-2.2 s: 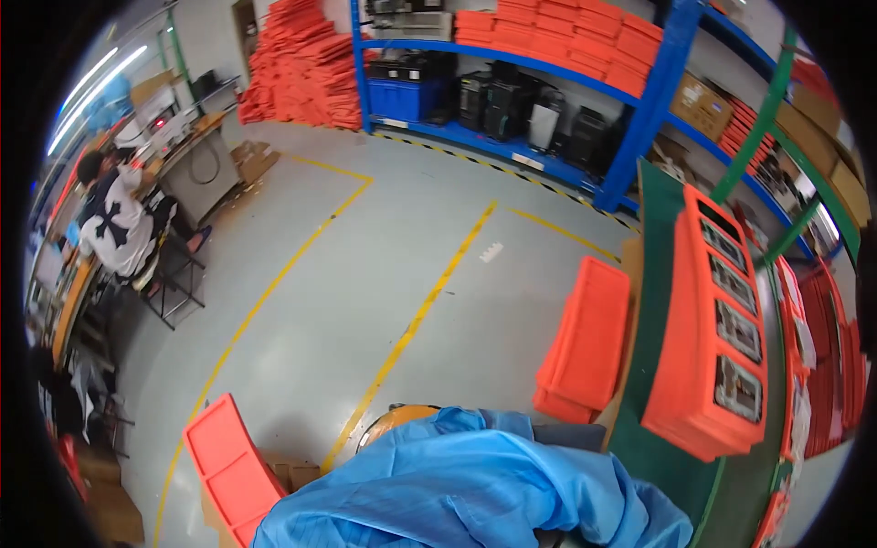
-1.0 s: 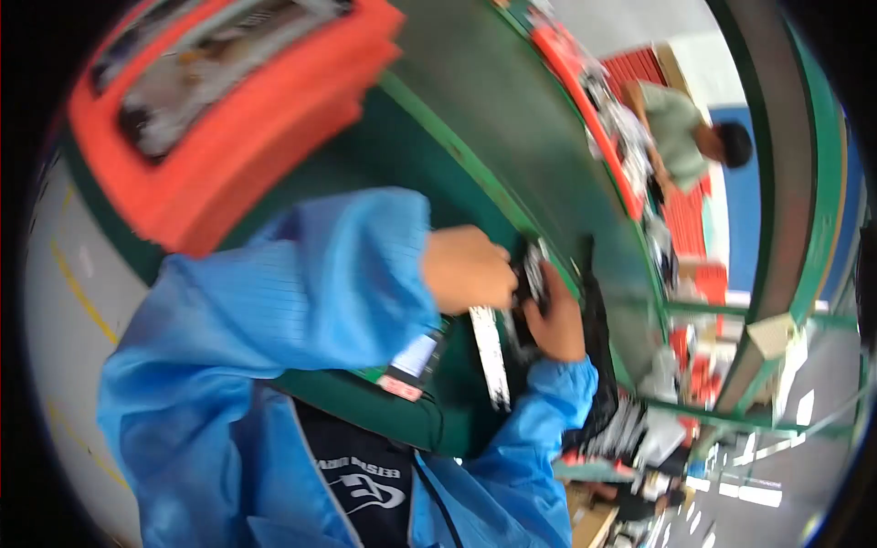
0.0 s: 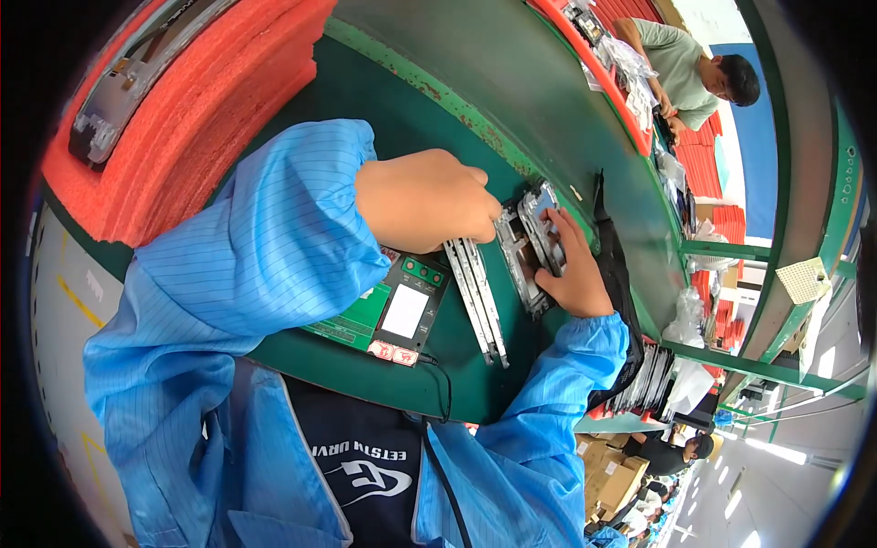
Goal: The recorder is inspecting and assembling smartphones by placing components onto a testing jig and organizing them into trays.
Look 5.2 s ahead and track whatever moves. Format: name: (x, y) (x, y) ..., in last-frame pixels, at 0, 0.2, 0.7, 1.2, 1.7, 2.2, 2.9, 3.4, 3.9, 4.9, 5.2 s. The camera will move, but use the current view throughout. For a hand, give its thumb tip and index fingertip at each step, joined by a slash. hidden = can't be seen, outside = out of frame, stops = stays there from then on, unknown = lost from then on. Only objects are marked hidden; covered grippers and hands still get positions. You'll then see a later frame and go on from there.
stack of phone screens: (474, 292) (478, 293) (480, 291) (481, 291) (479, 292) (479, 291) (476, 290) (478, 292) (481, 291) (512, 252) (502, 248)
small stack of phone screens: (537, 240) (543, 246) (531, 234) (527, 232) (538, 238) (576, 234) (534, 234) (523, 236) (550, 232) hidden hidden
left hand: (437, 230)/(457, 232) (441, 227)/(462, 229) (443, 228)/(462, 231) (441, 231)/(460, 233) (441, 231)/(460, 234) (445, 232)/(460, 233) (444, 234)/(458, 233) (446, 235)/(463, 236) (443, 229)/(467, 230) (466, 235)/(516, 171) (468, 249)/(530, 185)
right hand: (542, 270)/(554, 214) (549, 264)/(560, 216) (522, 264)/(545, 221) (517, 272)/(543, 215) (540, 274)/(556, 223) (573, 260)/(588, 235) (546, 261)/(557, 222) (513, 277)/(546, 226) (547, 263)/(568, 223) (500, 298)/(538, 235) (493, 293)/(538, 236)

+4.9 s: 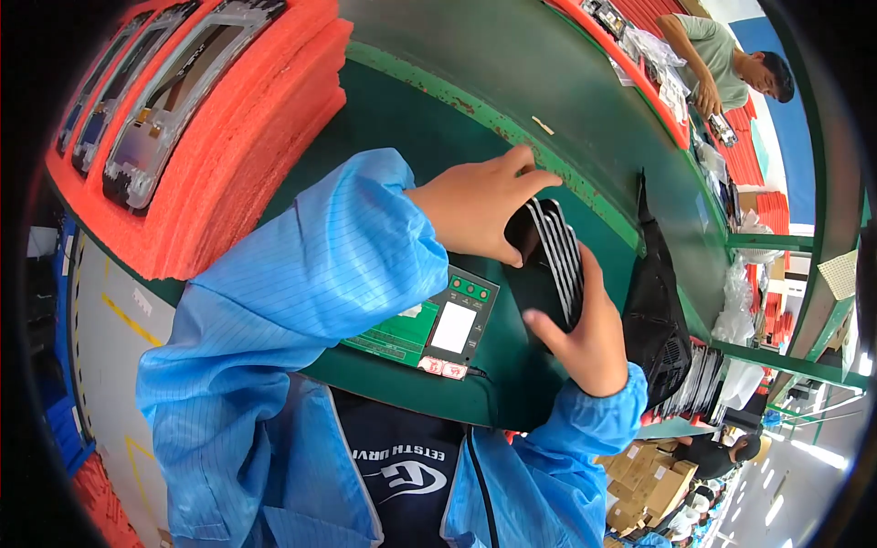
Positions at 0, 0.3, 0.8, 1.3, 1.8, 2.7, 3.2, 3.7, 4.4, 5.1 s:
stack of phone screens: (554, 263) (544, 259) (606, 196) (568, 224) (567, 230) (580, 241) (585, 244) (598, 219) (536, 200) (524, 219)
left hand: (508, 247)/(552, 179) (510, 262)/(567, 193) (583, 233)/(669, 98) (553, 291)/(594, 153) (546, 278)/(571, 161) (541, 288)/(577, 183) (541, 286)/(583, 184) (562, 267)/(617, 144) (556, 270)/(560, 99) (570, 151)/(547, 110)
right hand: (544, 310)/(579, 245) (537, 305)/(579, 245) (542, 233)/(599, 187) (518, 251)/(586, 219) (511, 252)/(518, 225) (535, 255)/(498, 240) (514, 257)/(502, 236) (515, 264)/(521, 239) (534, 265)/(562, 216) (559, 223)/(500, 202)

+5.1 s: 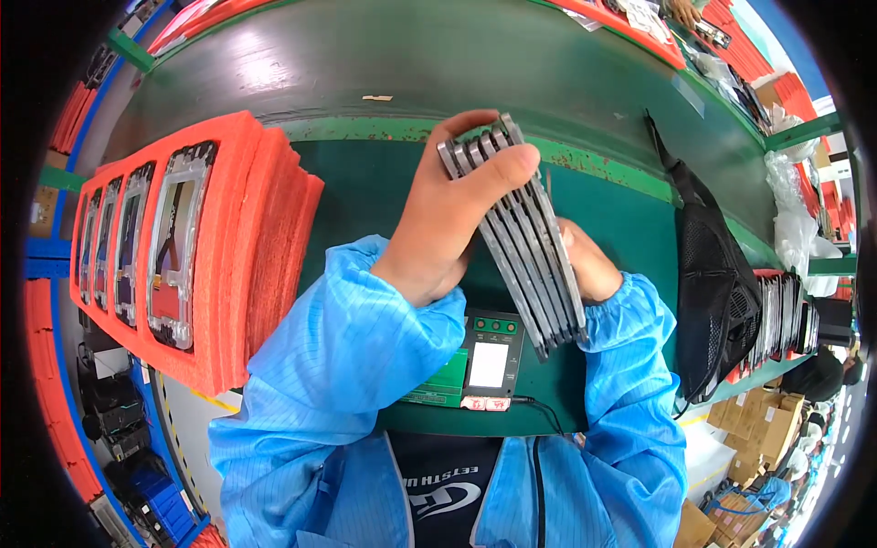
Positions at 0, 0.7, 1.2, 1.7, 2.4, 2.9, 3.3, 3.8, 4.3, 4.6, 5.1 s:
stack of phone screens: (521, 236) (525, 247) (526, 245) (526, 241) (499, 242) (558, 200) (537, 233) (553, 244) stops
left hand: (524, 158)/(499, 114) (510, 143)/(495, 145) (516, 153)/(495, 146) (519, 155)/(489, 143) (519, 186)/(492, 122) (544, 218)/(528, 128) (513, 264)/(544, 181) (513, 270)/(539, 158) (516, 284)/(539, 151) (518, 280)/(541, 155) (516, 270)/(546, 165)
right hand: (560, 225)/(504, 218) (551, 225)/(494, 239) (539, 223)/(488, 245) (536, 216)/(493, 243) (535, 227)/(488, 240) (568, 241)/(589, 184) (556, 273)/(582, 212) (665, 241)/(628, 230) (667, 244)/(636, 234) (675, 243)/(641, 233) (668, 257)/(630, 230)

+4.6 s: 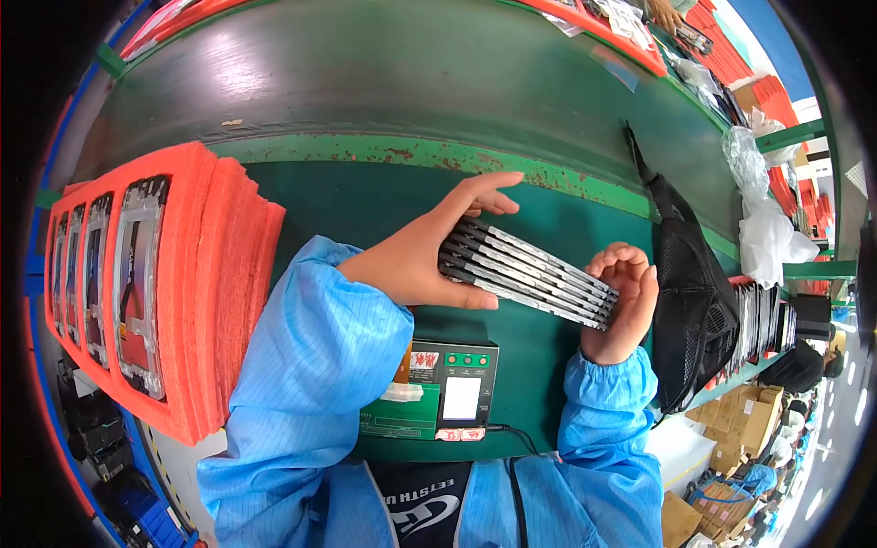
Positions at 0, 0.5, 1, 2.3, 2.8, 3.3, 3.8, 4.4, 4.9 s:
stack of phone screens: (529, 274) (528, 274) (534, 267) (563, 259) (572, 257) stops
phone screen: hidden hidden hidden (560, 306) (601, 226) (436, 231) (458, 245) (472, 222) (470, 210)
left hand: (488, 312)/(514, 178) (486, 300)/(518, 187) (495, 279)/(514, 175) (490, 247)/(518, 201) (402, 230)/(424, 194) (402, 251)/(416, 210) (414, 252)/(413, 216) (431, 263)/(441, 243) (422, 259)/(442, 244)
right hand: (653, 266)/(618, 256) (646, 287)/(606, 254) (571, 310)/(595, 262) (559, 342)/(585, 277) (582, 283)/(608, 199) (488, 201)/(445, 210) (445, 248)/(442, 201) (451, 233)/(443, 194) (446, 227)/(447, 187)

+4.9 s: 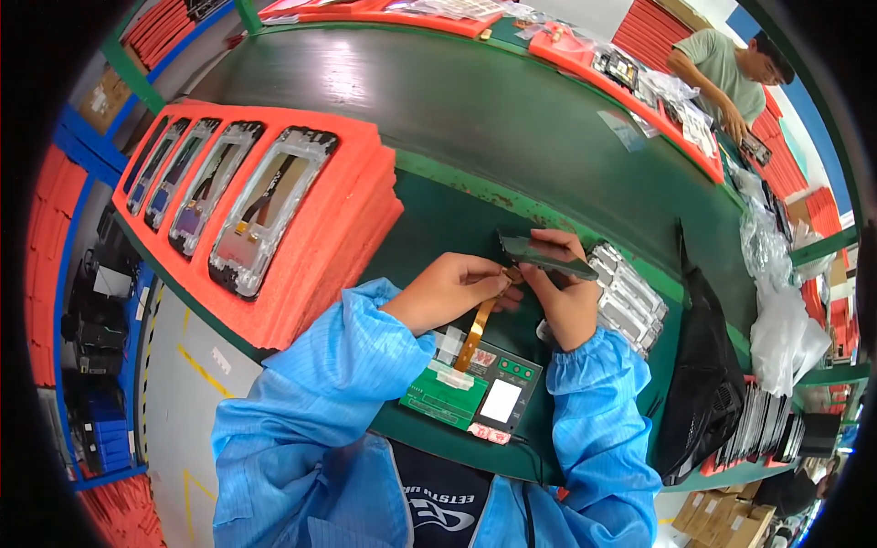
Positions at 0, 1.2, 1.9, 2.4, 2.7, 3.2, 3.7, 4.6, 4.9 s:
phone screen: (548, 256) (540, 261) (532, 263) (532, 264) (526, 265) (487, 279) stops
orange flex cable: (477, 329) (471, 337) (470, 339) (468, 339) (463, 360) stops
left hand: (503, 282)/(519, 278) (498, 284)/(511, 284) (497, 285)/(511, 284) (502, 284)/(513, 281) (487, 264)/(495, 269) (474, 259)/(492, 253) (474, 262)/(484, 250) (471, 259)/(489, 252) (478, 257)/(494, 250)
right hand: (527, 264)/(536, 234) (522, 273)/(533, 236) (518, 279)/(519, 256) (517, 282)/(519, 260) (513, 283)/(515, 262) (548, 359)/(546, 292) (554, 367)/(555, 288) (665, 457)/(679, 410) (636, 416)/(646, 383)

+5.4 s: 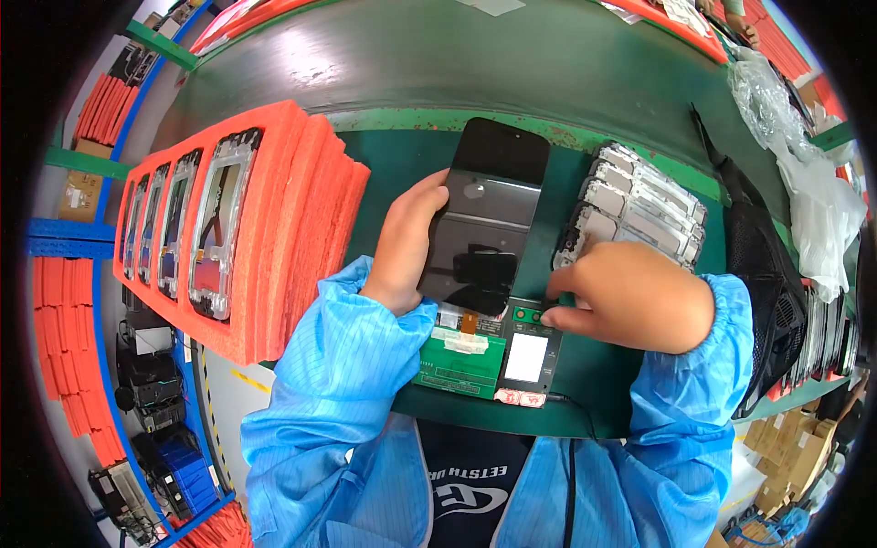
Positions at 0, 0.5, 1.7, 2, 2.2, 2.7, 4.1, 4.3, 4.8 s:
phone screen: (486, 216) (488, 210) (500, 199) (501, 188) (511, 184) (268, 425) (99, 252) stops
orange flex cable: (469, 323) (469, 323) hidden hidden hidden hidden (475, 291) (479, 292) (490, 282)
left hand: (445, 191)/(469, 175) (442, 190)/(466, 167) (458, 188)/(464, 154) (458, 174)/(460, 146) (471, 171)/(470, 142) (246, 456)/(195, 408) (141, 244)/(134, 236) (144, 246)/(130, 242) (139, 240)/(131, 244)
right hand: (566, 308)/(567, 289) (555, 325)/(549, 295) (514, 247)/(497, 210) (525, 224)/(509, 203) (520, 210)/(502, 193) (517, 210)/(492, 195) (516, 210)/(482, 213) (516, 211)/(483, 213) (518, 204)/(488, 208)

